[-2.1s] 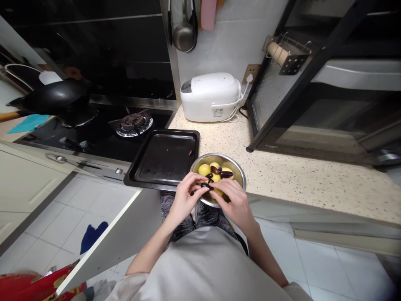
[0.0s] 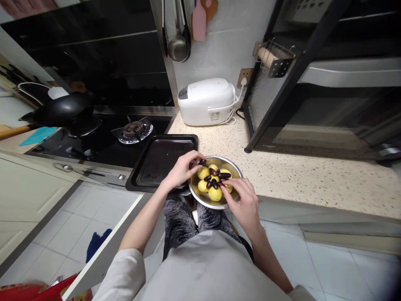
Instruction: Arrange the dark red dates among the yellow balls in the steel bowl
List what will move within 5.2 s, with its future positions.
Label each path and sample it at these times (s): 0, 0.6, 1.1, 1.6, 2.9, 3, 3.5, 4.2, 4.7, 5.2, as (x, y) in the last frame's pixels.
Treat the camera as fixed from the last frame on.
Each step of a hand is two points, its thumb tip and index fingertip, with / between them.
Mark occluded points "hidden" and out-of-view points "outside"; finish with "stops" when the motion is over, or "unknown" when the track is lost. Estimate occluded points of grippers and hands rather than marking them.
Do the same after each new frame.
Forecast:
dark red date: (202, 162) (208, 172) (208, 172) (208, 172) hidden hidden hidden hidden hidden hidden
handful of dark red dates: (217, 177) (217, 177) (217, 177) (217, 177) (221, 181) (221, 180) (219, 179) (212, 178) (193, 164) (143, 170)
left hand: (200, 165)/(206, 160) (207, 175)/(214, 170) unknown
right hand: (224, 186)/(222, 186) (229, 185)/(226, 184) (235, 181)/(233, 181) (236, 181)/(234, 180) (225, 180)/(213, 171) (223, 180)/(213, 171) (223, 181)/(211, 173) (222, 180)/(211, 174) (224, 175)/(212, 167) (166, 188)/(156, 186)

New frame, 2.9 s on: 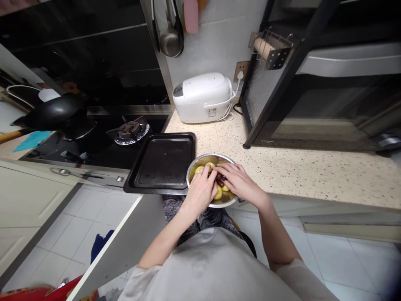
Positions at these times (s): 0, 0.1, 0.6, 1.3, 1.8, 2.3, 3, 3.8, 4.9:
handful of dark red dates: (220, 179) (219, 178) (217, 177) (211, 176) (190, 164) (140, 172) (148, 180) stops
left hand: (216, 182)/(219, 173) (216, 182)/(218, 173) (216, 181)/(216, 176) (215, 178)/(212, 175) (195, 156)/(192, 160) (148, 169)/(145, 171) (149, 178)/(147, 173) (199, 188)/(200, 184) (142, 169)/(149, 169)
right hand: (223, 178)/(211, 170) (222, 178)/(212, 170) (222, 179)/(209, 172) (221, 178)/(209, 172) (222, 173)/(210, 165) (164, 189)/(153, 188) (160, 184)/(152, 178) (211, 194)/(204, 196) (238, 174)/(243, 169)

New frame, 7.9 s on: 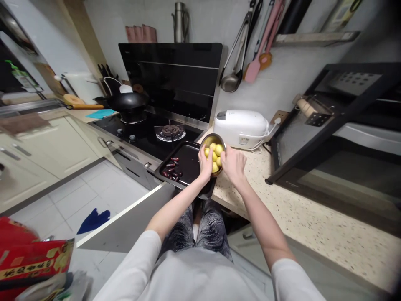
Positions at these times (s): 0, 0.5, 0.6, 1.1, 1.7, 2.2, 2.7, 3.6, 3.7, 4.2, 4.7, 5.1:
steel bowl: (212, 154) (194, 157) (192, 159) (200, 155) (241, 183) (236, 195) stops
yellow ball: hidden hidden hidden (190, 171) (196, 173) (201, 175) (226, 189) (240, 188) (241, 188) (242, 189) (241, 185) (240, 185)
yellow ball: hidden hidden hidden (199, 183) (199, 183) (199, 183) (199, 183) (195, 181) (195, 181) (230, 180) (237, 180) (237, 180)
left hand: (211, 149)/(207, 144) (207, 158)/(207, 147) (204, 162)/(205, 151) (185, 162)/(186, 157) (202, 171)/(198, 165) (205, 179)/(202, 170) (231, 198)/(227, 185) (196, 186)/(193, 180) (194, 184)/(192, 180) (228, 189)/(230, 181) (230, 185)/(233, 180) (229, 185)/(231, 182)
right hand: (225, 152)/(227, 144) (194, 165)/(184, 154) (190, 170)/(179, 160) (203, 166)/(196, 156) (258, 187)/(259, 180) (254, 195)/(252, 191) (242, 196)/(242, 188) (240, 190)/(242, 184) (241, 191)/(242, 183) (244, 195)/(242, 185) (245, 195)/(239, 183) (244, 195)/(238, 183)

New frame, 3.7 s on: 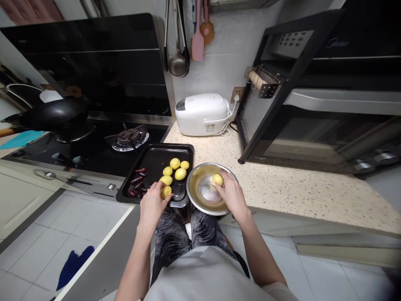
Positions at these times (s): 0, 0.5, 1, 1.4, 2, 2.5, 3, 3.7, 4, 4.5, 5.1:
yellow ball: (217, 179) (218, 180) (215, 177) (214, 177) (214, 177) (213, 178) (206, 180) stops
yellow ball: (166, 191) (197, 184) (207, 177) (207, 178) (207, 192) (207, 192) (207, 192) (206, 194) (208, 194) stops
yellow ball: (166, 180) (166, 180) (166, 180) (166, 180) (166, 180) (167, 181) (180, 181) (224, 181) (218, 182) (219, 182) (221, 185)
left hand: (169, 193)/(165, 189) (202, 188)/(202, 179) (206, 180)/(208, 174) (205, 180)/(206, 177) (194, 182)/(196, 175) (168, 186)/(165, 177) (184, 185)/(179, 176) (204, 199)/(205, 189) (205, 201)/(206, 192) (198, 193)/(201, 186) (181, 180)/(184, 169)
right hand: (218, 182)/(217, 174) (221, 185)/(217, 176) (221, 187)/(214, 175) (221, 187)/(213, 176) (220, 187)/(212, 177) (220, 187)/(212, 178) (220, 186)/(212, 179) (222, 185)/(223, 177) (221, 186)/(217, 177) (225, 185)/(218, 175) (226, 189)/(219, 181)

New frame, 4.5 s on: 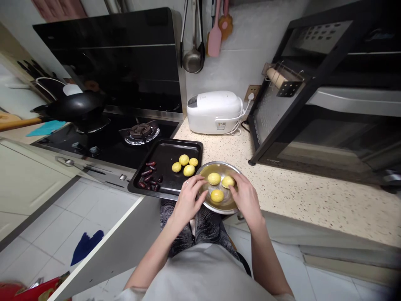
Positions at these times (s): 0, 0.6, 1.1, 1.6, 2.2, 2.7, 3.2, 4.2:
yellow ball: (189, 171) (190, 170) (203, 179) (208, 186) stops
yellow ball: (176, 167) (176, 167) (176, 167) (176, 167) (177, 166) (180, 170) (220, 185) (230, 194)
left hand: (206, 191)/(209, 184) (189, 176)/(192, 166) (203, 184)/(205, 175) (205, 192)/(212, 183) (179, 172)/(180, 161) (180, 174)/(180, 169) (221, 192)/(222, 183) (223, 196)/(229, 191)
right hand: (234, 185)/(227, 174) (234, 189)/(227, 180) (233, 189)/(226, 184) (233, 188)/(226, 184) (232, 186)/(228, 184) (232, 187)/(226, 183) (231, 188)/(224, 182) (234, 191)/(231, 191)

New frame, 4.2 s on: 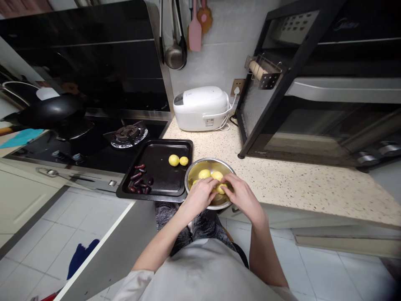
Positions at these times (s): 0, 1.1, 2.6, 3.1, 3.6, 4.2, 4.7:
small yellow ball: (184, 161) (184, 161) (211, 166) (213, 167) (213, 166) (211, 168) (209, 172)
left hand: (215, 192)/(220, 186) (202, 183)/(207, 179) (213, 172)/(213, 163) (211, 178)/(217, 162) (210, 180)/(214, 160) (207, 176)/(213, 164) (203, 176)/(207, 168)
right hand: (224, 186)/(222, 186) (220, 192)/(216, 185) (218, 181)/(213, 174) (214, 174)/(214, 165) (215, 174)/(214, 162) (218, 172)/(215, 169) (215, 175)/(210, 164)

